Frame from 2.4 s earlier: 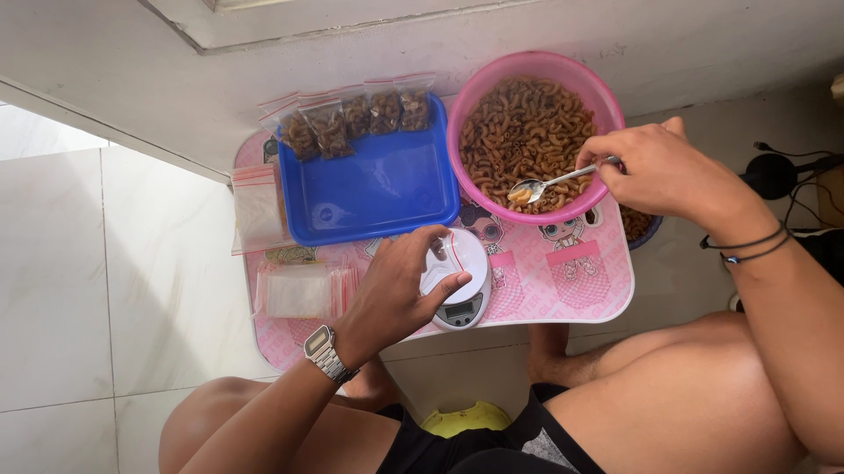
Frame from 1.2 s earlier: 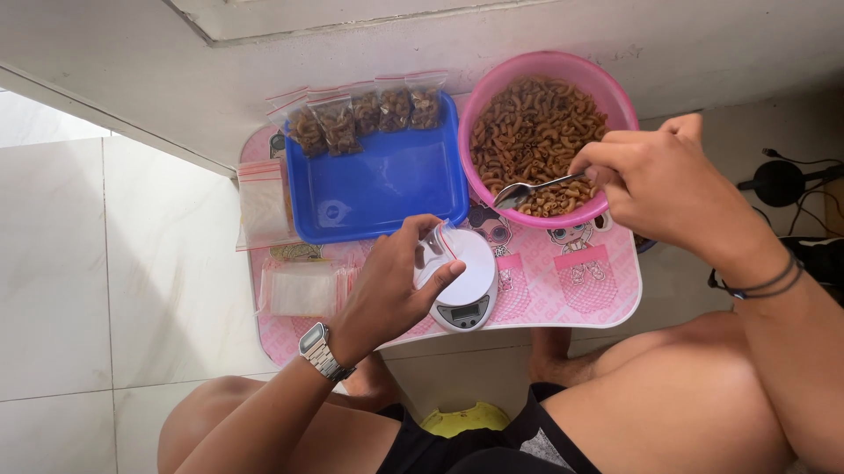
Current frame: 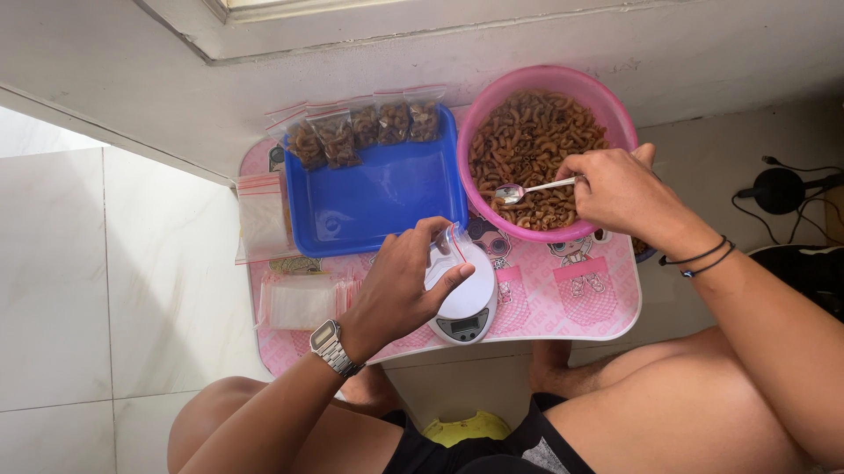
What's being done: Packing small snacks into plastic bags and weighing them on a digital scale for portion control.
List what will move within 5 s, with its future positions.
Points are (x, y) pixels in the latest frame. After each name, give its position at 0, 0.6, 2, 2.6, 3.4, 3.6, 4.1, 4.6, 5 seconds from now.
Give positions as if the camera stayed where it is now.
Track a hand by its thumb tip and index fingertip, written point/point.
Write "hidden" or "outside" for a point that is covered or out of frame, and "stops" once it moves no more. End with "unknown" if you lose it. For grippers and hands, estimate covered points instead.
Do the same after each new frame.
metal spoon: (541, 187) (541, 191) (551, 172) (535, 188) (548, 182) (536, 203) (477, 258) (528, 195) (554, 181)
right hand: (579, 185)/(569, 192) (584, 185)/(568, 192) (585, 172)/(569, 168) (564, 188)/(548, 182) (597, 176)/(571, 182) (578, 195)/(559, 201) (519, 243)/(491, 252) (575, 189)/(563, 188) (594, 177)/(576, 183)

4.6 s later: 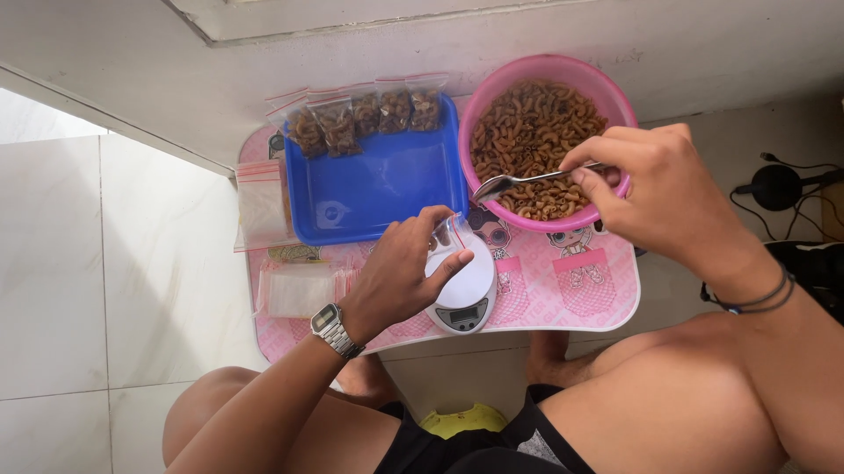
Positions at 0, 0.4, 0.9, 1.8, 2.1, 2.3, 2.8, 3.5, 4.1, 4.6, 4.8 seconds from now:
metal spoon: (531, 180) (556, 171) (538, 182) (530, 205) (477, 244) (487, 231) (558, 159) (543, 177) (556, 171) (509, 234) (488, 249)
left hand: (468, 254)/(454, 220) (473, 261)/(457, 224) (476, 263)/(456, 216) (473, 255)/(455, 225) (478, 256)/(462, 223) (467, 252)/(453, 219) (465, 253)/(451, 219) (469, 259)/(452, 217) (472, 263)/(455, 226) (481, 271)/(464, 230) (476, 265)/(462, 229)
right hand: (578, 174)/(566, 174) (596, 166)/(578, 172) (565, 181)/(555, 179) (562, 194)/(555, 202) (544, 229)/(498, 243) (536, 220)/(506, 231) (610, 158)/(578, 158) (580, 175)/(561, 172) (607, 169)/(578, 173) (548, 225)/(530, 227) (540, 240)/(500, 242)

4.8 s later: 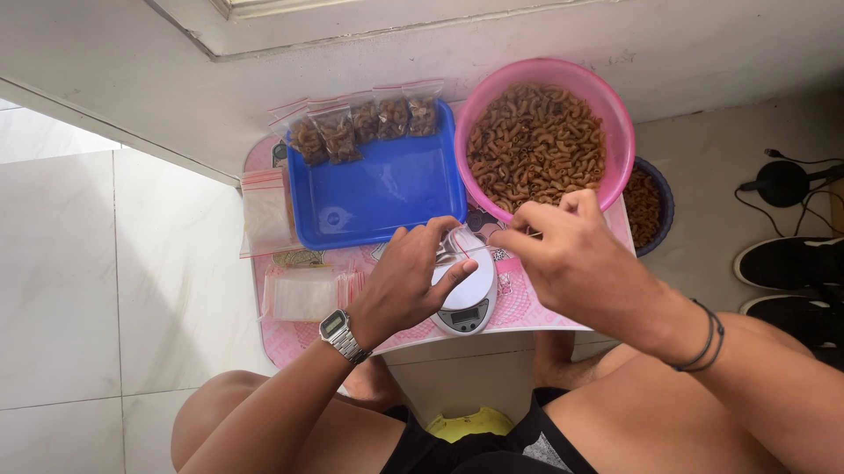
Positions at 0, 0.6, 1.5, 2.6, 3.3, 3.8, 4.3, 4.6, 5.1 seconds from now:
metal spoon: (483, 248) (543, 173) (539, 170) (474, 245) (558, 169) (544, 181) (553, 186) (556, 186) (538, 210)
right hand: (533, 237)/(495, 240) (598, 170)/(564, 169) (571, 175)/(559, 170) (522, 227)/(487, 241) (610, 167)/(580, 171) (576, 181)/(563, 176) (585, 180)/(576, 181) (591, 174)/(579, 183) (581, 191)/(572, 206)

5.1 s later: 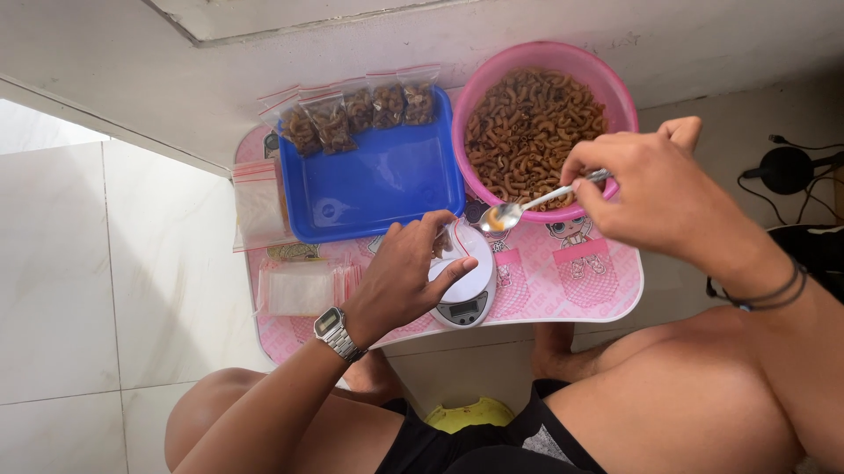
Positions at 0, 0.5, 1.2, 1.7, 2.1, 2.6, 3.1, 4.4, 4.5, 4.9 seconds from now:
metal spoon: (539, 200) (498, 196) (538, 153) (530, 164) (531, 167) (544, 161) (490, 223) (515, 154) (518, 153) (530, 161)
left hand: (472, 263)/(456, 223) (459, 247)/(450, 223) (465, 256)/(447, 215) (465, 256)/(448, 217) (469, 258)/(452, 220) (471, 259)/(452, 219) (469, 251)/(461, 227) (462, 255)/(447, 218) stops
right hand: (584, 180)/(574, 196) (567, 191)/(525, 190) (572, 154)/(562, 155) (561, 163)/(546, 161) (564, 164)/(549, 161) (581, 159)/(567, 155) (540, 214)/(510, 221) (548, 159)/(536, 153) (550, 156)/(537, 151) (574, 157)/(558, 165)

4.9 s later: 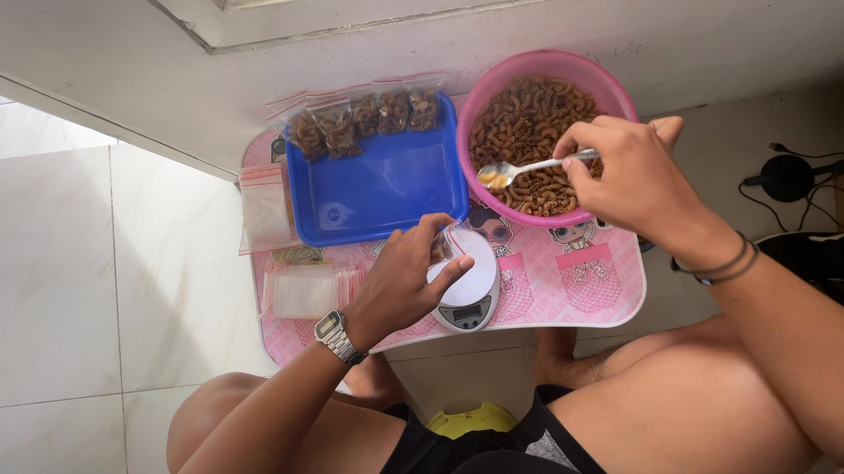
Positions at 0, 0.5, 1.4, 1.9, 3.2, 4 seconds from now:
metal spoon: (534, 166) (482, 236) (531, 164) (523, 164) (489, 231) (538, 165)
right hand: (578, 163)/(562, 170) (517, 222)/(496, 231) (567, 160)/(553, 168) (556, 167)/(542, 164) (533, 218)/(509, 230) (573, 162)/(557, 164)

